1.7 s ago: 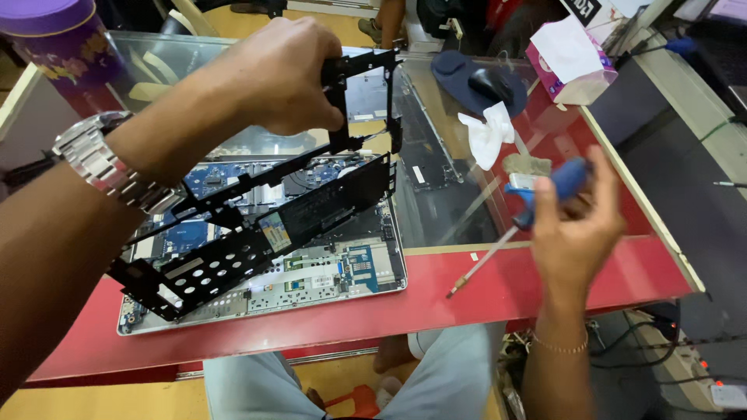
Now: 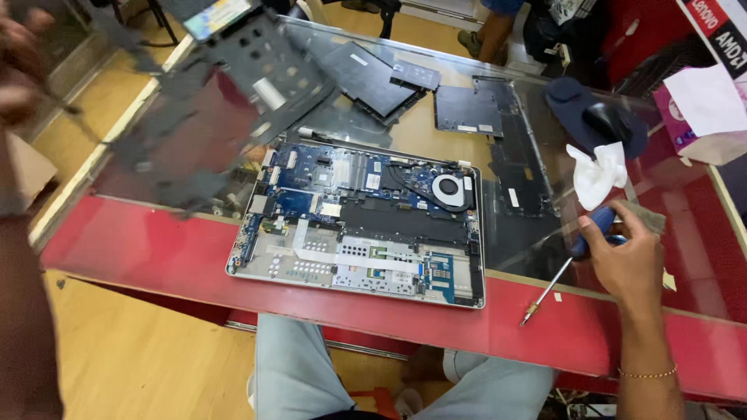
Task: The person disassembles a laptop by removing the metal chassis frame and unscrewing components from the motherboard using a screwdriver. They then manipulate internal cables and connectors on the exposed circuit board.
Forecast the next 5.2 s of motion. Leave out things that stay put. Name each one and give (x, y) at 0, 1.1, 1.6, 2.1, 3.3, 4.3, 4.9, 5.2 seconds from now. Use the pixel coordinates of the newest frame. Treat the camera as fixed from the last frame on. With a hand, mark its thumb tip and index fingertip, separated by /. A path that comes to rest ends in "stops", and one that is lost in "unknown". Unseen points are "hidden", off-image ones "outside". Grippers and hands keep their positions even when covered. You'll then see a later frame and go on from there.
black laptop chassis frame: hidden (211, 94) (269, 106) stops
blue-handled screwdriver: (574, 254) (565, 262) (568, 264) (576, 263) (561, 278) (543, 270) stops
opened laptop with blue motherboard: (362, 222) (362, 222) (362, 222) (362, 222) (362, 222) (354, 210) (340, 208) (326, 194)
right hand: (583, 223)/(603, 210) (569, 227)/(592, 207) (574, 227)/(589, 208) (577, 224)/(598, 214) (559, 234)/(579, 230) (317, 293)/(333, 243) (283, 287)/(283, 269) (268, 262)/(274, 251)

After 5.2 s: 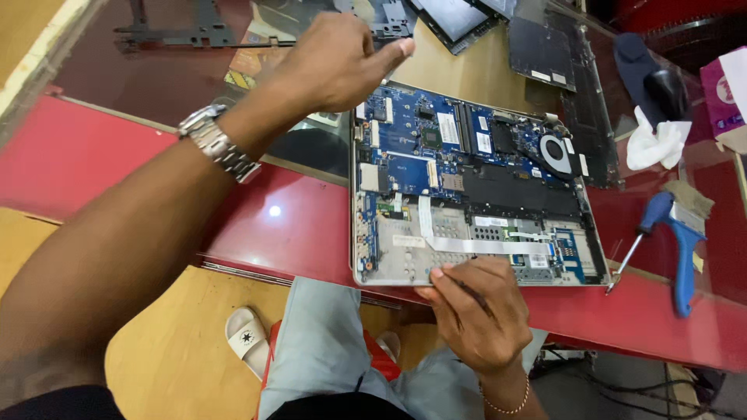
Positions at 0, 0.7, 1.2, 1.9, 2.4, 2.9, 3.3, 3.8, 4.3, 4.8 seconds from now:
blue-handled screwdriver: (640, 236) (640, 236) (662, 232) outside stops
opened laptop with blue motherboard: (473, 187) (481, 207) (471, 210) (459, 207) (456, 204) (452, 207) (443, 209) (451, 208) (464, 213) (467, 187)
left hand: (412, 42)/(347, 78) (408, 90)/(361, 98) (405, 87)/(375, 104) (404, 85)/(369, 107) (410, 81)/(400, 67) (406, 109)/(395, 107) (416, 142)/(400, 124) (458, 58)/(431, 95) (387, 81)/(379, 89) (378, 95)/(372, 97)
right hand: (419, 288)/(431, 274) (427, 303)/(439, 290) (643, 207)/(671, 203) (585, 203)/(591, 222) (581, 200)/(589, 220) (577, 197)/(591, 218) (563, 173)/(582, 190) (594, 194)/(606, 213) (557, 127)/(555, 114) (518, 84)/(520, 81)

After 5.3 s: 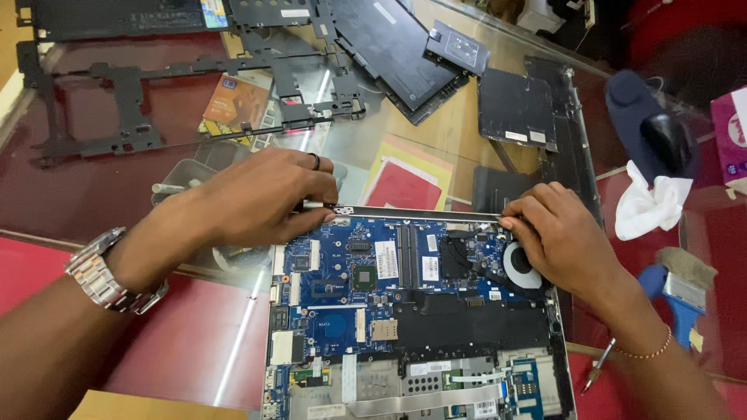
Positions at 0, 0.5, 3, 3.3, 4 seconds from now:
blue-handled screwdriver: (628, 317) (628, 317) (666, 258) (672, 245) (622, 242)
opened laptop with blue motherboard: (414, 321) (411, 319) (429, 327) stops
left hand: (332, 216)/(309, 215) (332, 214)/(326, 212) unknown
right hand: (504, 219)/(509, 215) (538, 214)/(540, 192) (609, 202)/(621, 191) (644, 189)/(643, 186) (628, 163)/(603, 158)

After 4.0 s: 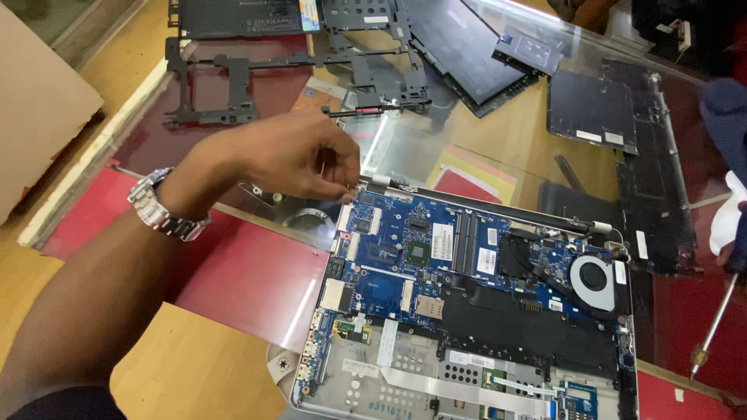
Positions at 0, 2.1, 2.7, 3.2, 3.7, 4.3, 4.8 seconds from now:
blue-handled screwdriver: (726, 286) (731, 284) (703, 273) (695, 279) stops
opened laptop with blue motherboard: (467, 309) (467, 309) (467, 309) (467, 309) (459, 305) (429, 302) (452, 306)
left hand: (350, 199)/(346, 189) (346, 322)/(361, 251) (346, 313)/(328, 287) (347, 326)/(341, 278) (346, 408)/(337, 297) (322, 393)/(330, 301) (375, 371)/(393, 330)
right hand: (745, 202)/(711, 196) (729, 224)/(724, 255) (685, 225)/(708, 220) (666, 236)/(703, 226) (703, 213)/(746, 197) (543, 411)/(551, 381) (523, 410)/(540, 387)

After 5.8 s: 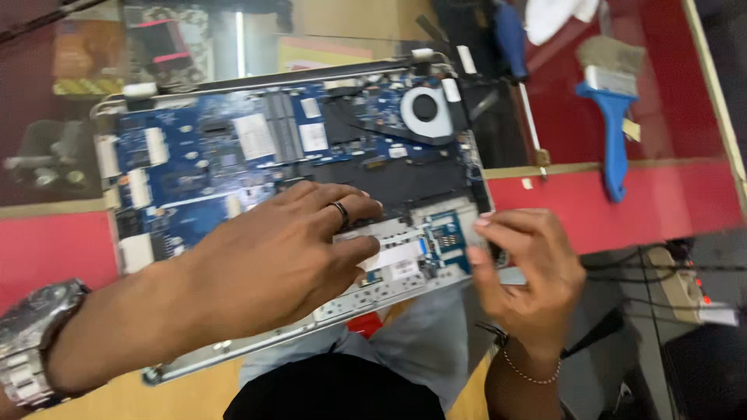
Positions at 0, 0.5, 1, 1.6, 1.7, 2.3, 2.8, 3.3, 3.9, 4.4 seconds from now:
left hand: (362, 276)/(364, 252) (421, 270)/(416, 245) (405, 276)/(400, 254) (404, 273)/(399, 253) (403, 276)/(402, 253) (404, 260)/(399, 251) (389, 262)/(390, 250) (376, 246)/(329, 215) (207, 267)/(215, 192) (211, 258)/(207, 194)
right hand: (470, 245)/(476, 230) (455, 255)/(455, 246) (440, 243)/(437, 246) (437, 245)/(440, 247) (442, 233)/(442, 232) (447, 266)/(442, 249) (448, 267)/(434, 244) (448, 266)/(453, 245) (247, 250)/(242, 226) (231, 240)/(230, 216)

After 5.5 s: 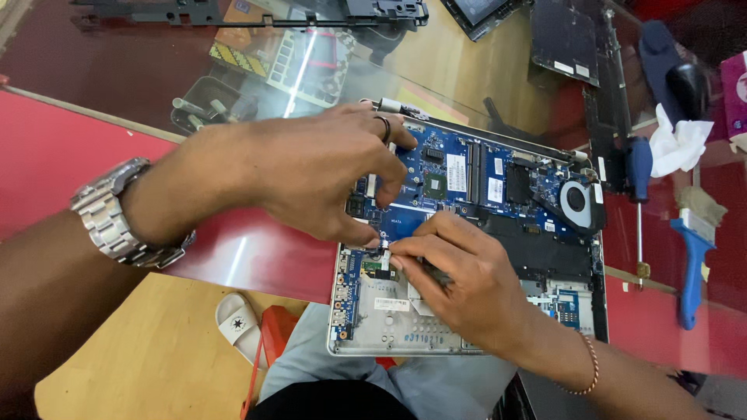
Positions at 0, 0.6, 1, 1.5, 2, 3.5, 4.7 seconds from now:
left hand: (370, 243)/(372, 206) (395, 254)/(379, 224) (392, 255)/(393, 223) (399, 83)/(380, 71) (397, 75)/(369, 58) (355, 292)/(345, 235) (304, 283)/(304, 231)
right hand: (394, 259)/(392, 245) (393, 259)/(394, 249) (395, 259)/(395, 259) (388, 258)/(385, 220) (365, 249)/(372, 224) (477, 242)/(471, 224) (570, 204)/(571, 156)

